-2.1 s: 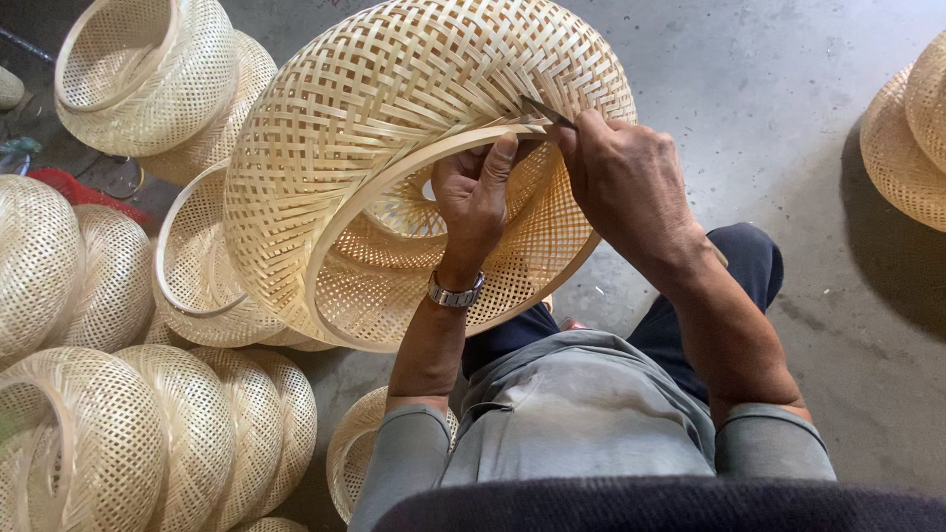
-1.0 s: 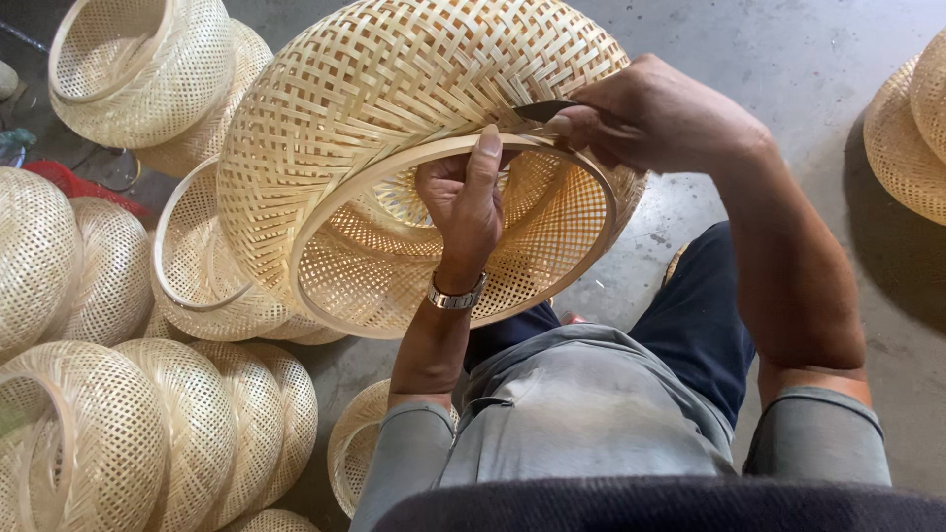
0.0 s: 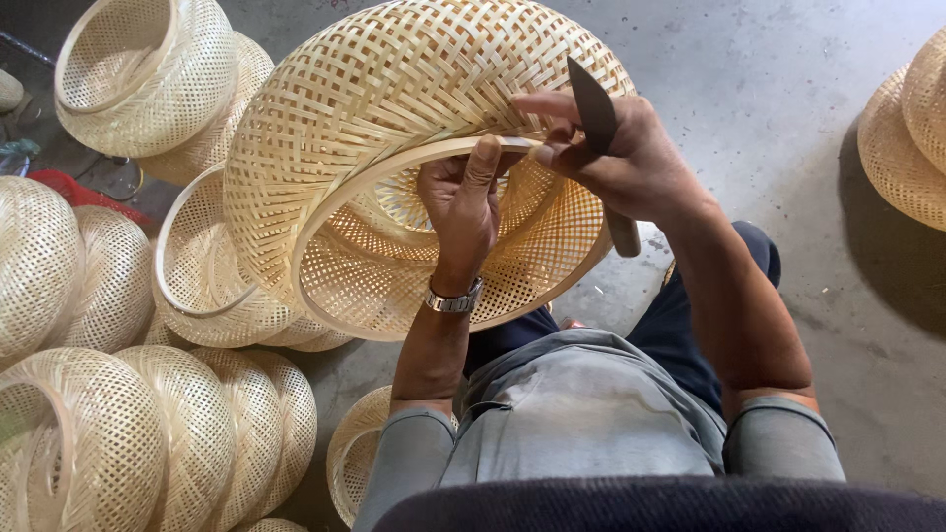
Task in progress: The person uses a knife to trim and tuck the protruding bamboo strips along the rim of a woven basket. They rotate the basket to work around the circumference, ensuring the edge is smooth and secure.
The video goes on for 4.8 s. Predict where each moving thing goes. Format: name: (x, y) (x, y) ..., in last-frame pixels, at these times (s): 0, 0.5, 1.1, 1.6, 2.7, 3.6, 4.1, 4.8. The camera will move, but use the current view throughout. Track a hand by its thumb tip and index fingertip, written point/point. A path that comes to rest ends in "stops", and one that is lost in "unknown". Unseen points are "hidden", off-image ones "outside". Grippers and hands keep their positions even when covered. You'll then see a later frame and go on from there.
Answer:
round woven bamboo basket: (429, 166) (424, 169) (432, 166) (437, 162) (445, 155) (424, 170) stops
knife with wooden handle: (606, 155) (602, 155) (609, 151) (614, 149) hidden hidden (660, 160) (637, 161)
left hand: (485, 142)/(498, 138) (485, 147)/(494, 135) (478, 147)/(487, 144) (402, 148)/(415, 134) (440, 111)/(438, 91) (468, 125)/(456, 118) (453, 126)/(427, 103) (452, 132)/(437, 118)
right hand: (540, 156)/(522, 102) (542, 160)/(521, 99) (586, 106)/(609, 31) (548, 116)/(563, 66) (667, 125)/(681, 81) (611, 125)/(609, 82) (566, 138)/(599, 156) (565, 116)/(575, 140)

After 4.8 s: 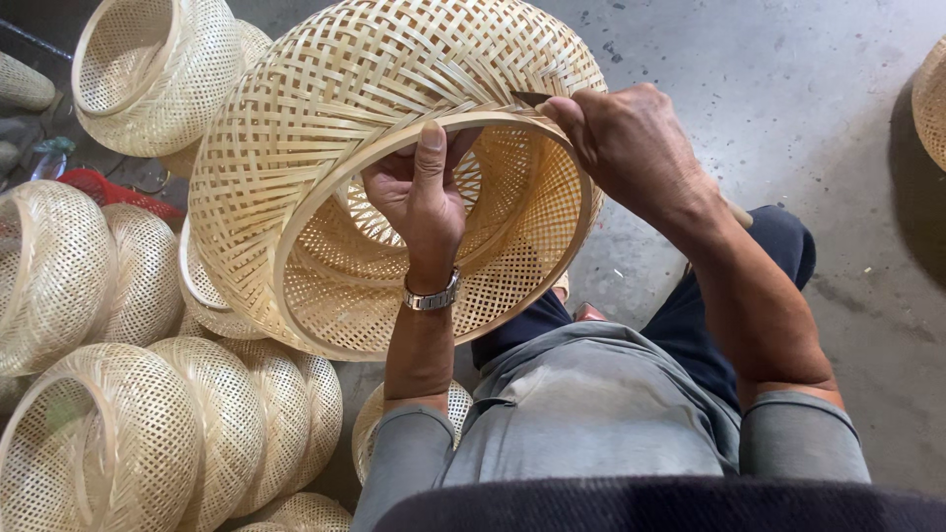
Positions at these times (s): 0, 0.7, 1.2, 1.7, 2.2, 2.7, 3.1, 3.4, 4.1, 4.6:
knife with wooden handle: (628, 151) (660, 138) (604, 159) (600, 159) (596, 163) (591, 167) (650, 149) (637, 150) (637, 158) (623, 152)
left hand: (429, 132)/(413, 117) (410, 138)/(390, 113) (411, 139)/(393, 120) (413, 140)/(395, 116) (411, 141)/(397, 120) (420, 147)/(410, 129) (443, 147)/(423, 130) stops
right hand: (548, 107)/(563, 130) (568, 125)/(595, 145) (548, 154)/(524, 111) (544, 156)/(521, 100) (539, 162)/(515, 107) (537, 151)/(557, 124) (520, 144)/(569, 139) (510, 141)/(569, 143) (513, 147)/(570, 144) (521, 115)/(559, 146)

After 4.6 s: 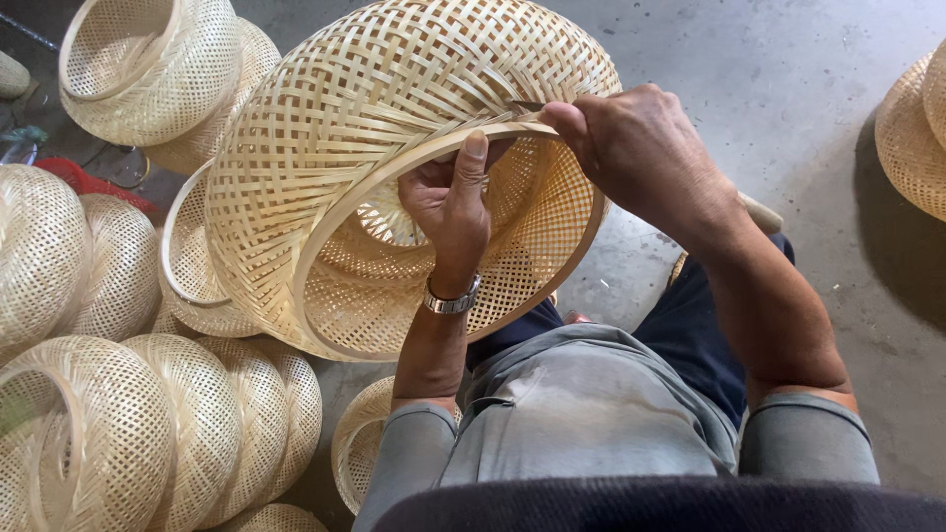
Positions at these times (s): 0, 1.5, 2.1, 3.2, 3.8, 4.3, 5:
round woven bamboo basket: (411, 176) (439, 165) (447, 166) (445, 164) (445, 162) (446, 162) (435, 165)
knife with wooden handle: (643, 158) (620, 193) hidden (653, 181) (655, 141) (668, 153) (677, 160)
left hand: (474, 144)/(458, 125) (459, 138)/(460, 126) (501, 119)/(492, 107) (507, 127)/(507, 115) (511, 132)/(516, 119) (492, 131)/(479, 114) (483, 138)/(484, 118)
right hand: (548, 117)/(580, 150) (555, 188)/(537, 135) (614, 137)/(605, 147) (571, 138)/(604, 154) (587, 108)/(604, 166) (602, 146)/(605, 145) (571, 154)/(609, 151)

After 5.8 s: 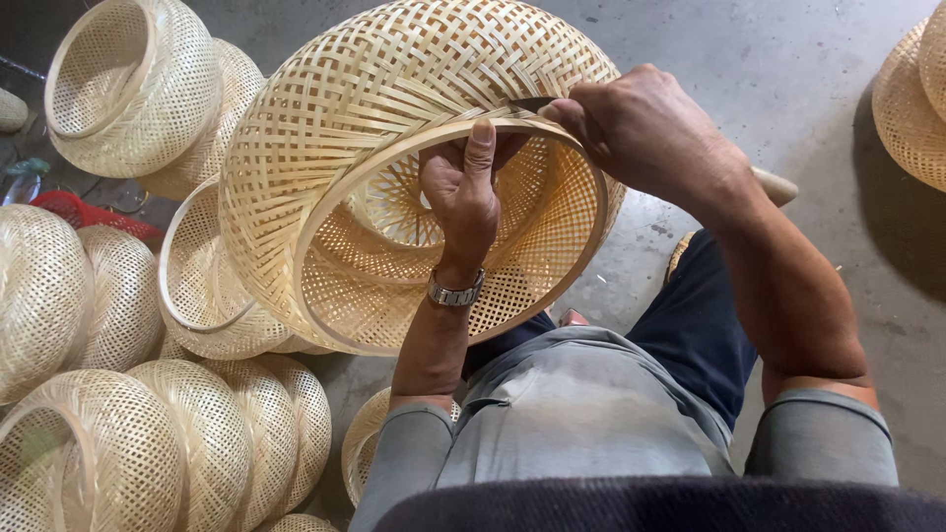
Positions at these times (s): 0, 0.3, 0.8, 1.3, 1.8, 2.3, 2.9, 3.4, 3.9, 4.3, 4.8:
round woven bamboo basket: (420, 174) (420, 173) (427, 169) (431, 168) (439, 168) (433, 169) (432, 170) (423, 174) (421, 176) (432, 173) (418, 175)
knife with wooden handle: (643, 140) (625, 147) (622, 131) (622, 131) (638, 118) (630, 117) (654, 102) (639, 142) (605, 124) (600, 128) (688, 128)
left hand: (481, 133)/(494, 119) (479, 123)/(491, 109) (475, 129)/(481, 109) (468, 137)/(459, 109) (469, 141)/(460, 118) (465, 136)/(458, 110) (466, 143)/(458, 121) (467, 139)/(468, 123) (479, 145)/(487, 135) (477, 137)/(474, 126) (482, 135)/(490, 132)
right hand: (549, 115)/(582, 136) (543, 108)/(576, 137) (539, 108)/(568, 124) (536, 108)/(565, 126) (545, 98)/(569, 129) (537, 113)/(559, 121) (541, 98)/(577, 126) (551, 132)/(577, 132) (519, 120)/(529, 95) (510, 130)/(530, 97) (561, 142)/(598, 122)

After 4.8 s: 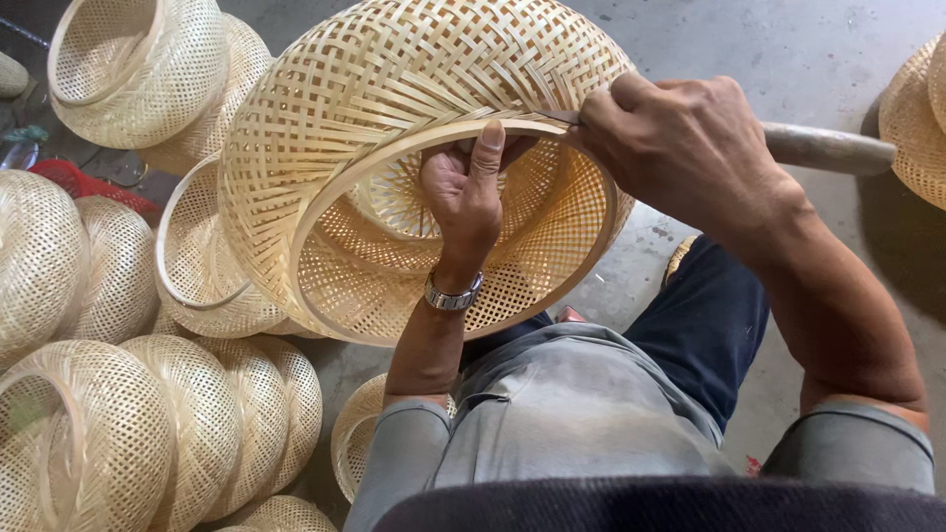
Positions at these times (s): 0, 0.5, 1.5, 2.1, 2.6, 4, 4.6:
round woven bamboo basket: (426, 167) (427, 168) (436, 162) (447, 161) stops
knife with wooden handle: (702, 134) (696, 134) (636, 128) (631, 125) (650, 129) (640, 133) (657, 111)
left hand: (493, 130)/(500, 127) (497, 136)/(502, 124) (482, 129)/(480, 108) (468, 107)/(488, 109) (468, 107)/(466, 80) (472, 100)/(500, 96) (461, 114)/(491, 109)
right hand: (573, 141)/(611, 123) (583, 132)/(605, 114) (551, 108)/(577, 124) (547, 99)/(578, 126) (542, 102)/(565, 117) (539, 102)/(578, 117) (543, 97)/(566, 112)

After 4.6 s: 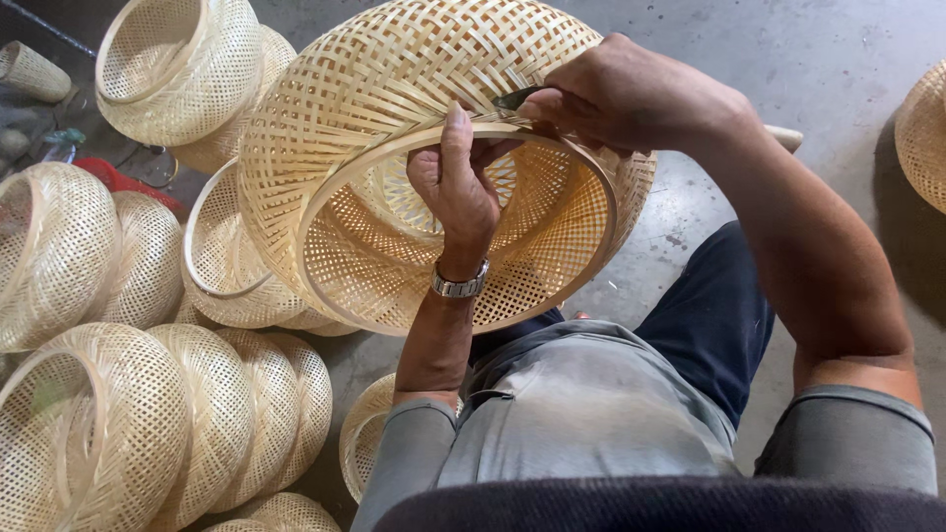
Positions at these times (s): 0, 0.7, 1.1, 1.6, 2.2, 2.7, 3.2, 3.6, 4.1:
knife with wooden handle: (639, 117) (636, 118) (637, 122) (670, 87) (606, 165) (609, 165) (608, 167) (606, 168) (619, 161)
left hand: (454, 116)/(484, 112) (473, 118)/(453, 93) (466, 115)/(460, 91) (466, 112)/(466, 99) (477, 120)/(460, 98) stops
right hand: (530, 102)/(554, 117) (532, 116)/(547, 128) (529, 103)/(550, 132) (535, 82)/(547, 99) (544, 158)/(520, 115) (547, 162)/(521, 122) (546, 159)/(524, 114) (541, 163)/(516, 117) (556, 154)/(538, 104)

